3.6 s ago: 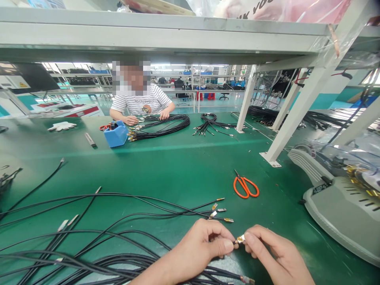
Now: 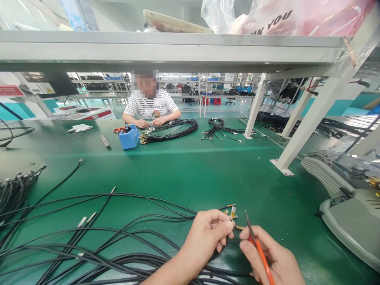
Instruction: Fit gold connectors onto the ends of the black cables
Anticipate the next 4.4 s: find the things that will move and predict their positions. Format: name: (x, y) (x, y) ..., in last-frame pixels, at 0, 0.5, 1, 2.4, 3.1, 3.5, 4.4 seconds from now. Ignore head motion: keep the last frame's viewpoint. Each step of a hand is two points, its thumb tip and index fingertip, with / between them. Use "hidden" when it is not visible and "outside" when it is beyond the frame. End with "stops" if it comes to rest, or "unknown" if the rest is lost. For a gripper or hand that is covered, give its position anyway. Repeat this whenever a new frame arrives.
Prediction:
black cable with gold connector: (231, 219) (234, 224) (235, 225) (236, 228) stops
left hand: (238, 221)/(234, 229) (241, 226)/(234, 231) (241, 229)/(235, 233) (240, 225)/(230, 221) (244, 230)/(230, 222) (241, 229)/(232, 225) (241, 231)/(232, 220)

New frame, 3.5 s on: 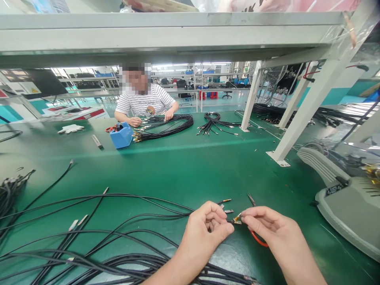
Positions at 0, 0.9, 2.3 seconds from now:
left hand: (235, 225)/(226, 221) (235, 228)/(226, 216) (235, 229)/(231, 252)
right hand: (243, 214)/(244, 216) (231, 228)/(235, 233) (233, 230)/(235, 235)

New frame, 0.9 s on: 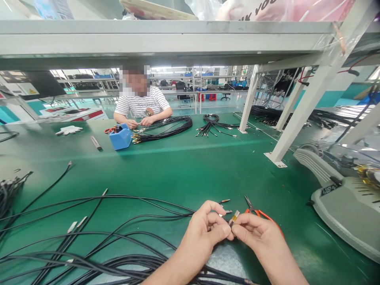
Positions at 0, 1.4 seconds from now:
left hand: (234, 228)/(225, 216) (234, 229)/(231, 251)

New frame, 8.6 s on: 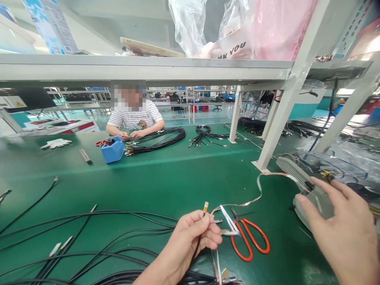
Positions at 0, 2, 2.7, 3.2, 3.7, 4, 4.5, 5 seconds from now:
black cable with gold connector: (204, 215) (215, 240) (225, 259) (220, 247) (214, 235) (212, 228) (211, 238) (212, 237)
copper foil tape strip with white backing: (256, 198) (220, 266) (238, 239) (262, 245) (283, 242) (260, 249) (231, 260) (228, 261)
left hand: (212, 216)/(215, 228) (230, 246)/(229, 255) (242, 269)/(245, 280) unknown
right hand: (300, 195)/(305, 182) (241, 230)/(229, 228) (242, 220)/(237, 209) (262, 199)/(262, 194) (271, 200)/(270, 192) (251, 218)/(243, 208) (232, 240)/(222, 223) (229, 239)/(220, 223)

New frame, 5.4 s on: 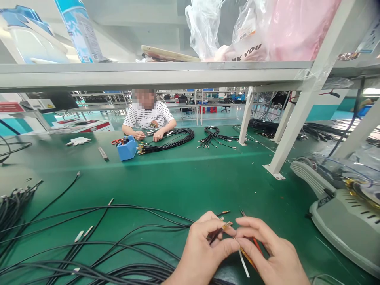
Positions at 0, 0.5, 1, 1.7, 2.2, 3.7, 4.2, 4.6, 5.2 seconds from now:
black cable with gold connector: (220, 230) (223, 230) (227, 228) (229, 229) (230, 231) (235, 231) (232, 230) (231, 231) (232, 234)
copper foil tape strip with white backing: (246, 257) (247, 261) (250, 255) (244, 264) (242, 266) (242, 261) (239, 258) (243, 262) (247, 264)
left hand: (245, 241)/(239, 238) (235, 232)/(235, 242) (236, 232)/(232, 234) (237, 237)/(231, 235) (238, 240)/(232, 237) (232, 240)/(238, 240) (232, 233)/(238, 239) (234, 229)/(235, 236) (232, 232)/(239, 238)
right hand: (239, 237)/(235, 226) (234, 239)/(227, 239) (242, 230)/(241, 242) (232, 236)/(228, 236) (230, 233)/(229, 241) (233, 232)/(238, 247) (233, 235)/(231, 240) (232, 235)/(228, 241) (235, 236)/(230, 236)

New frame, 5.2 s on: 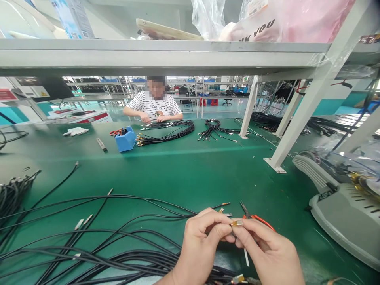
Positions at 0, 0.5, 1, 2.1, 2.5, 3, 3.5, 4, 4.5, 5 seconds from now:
black cable with gold connector: (232, 225) (233, 224) (233, 229) (232, 227) (232, 227) (235, 229) (233, 228) (231, 231) (236, 236) (235, 237)
copper foil tape strip with white backing: (246, 254) (241, 251) (244, 248) (253, 255) (252, 253) (247, 233) (258, 254) (257, 259) (256, 261) (253, 263)
left hand: (231, 224)/(239, 230) (229, 224)/(234, 223) (234, 224)/(230, 213) (234, 233)/(238, 252) (233, 230)/(237, 251) (233, 229)/(233, 253) (238, 237)/(236, 239) (239, 245)/(237, 244) (250, 262)/(240, 253) (246, 266)/(237, 252)
right hand: (235, 227)/(229, 227) (234, 226)/(230, 226) (234, 230)/(232, 233) (235, 228)/(236, 237) (234, 229)/(233, 235) (238, 227)/(236, 230) (235, 228)/(234, 209) (234, 228)/(240, 215) (234, 241)/(246, 228) (234, 243)/(244, 227)

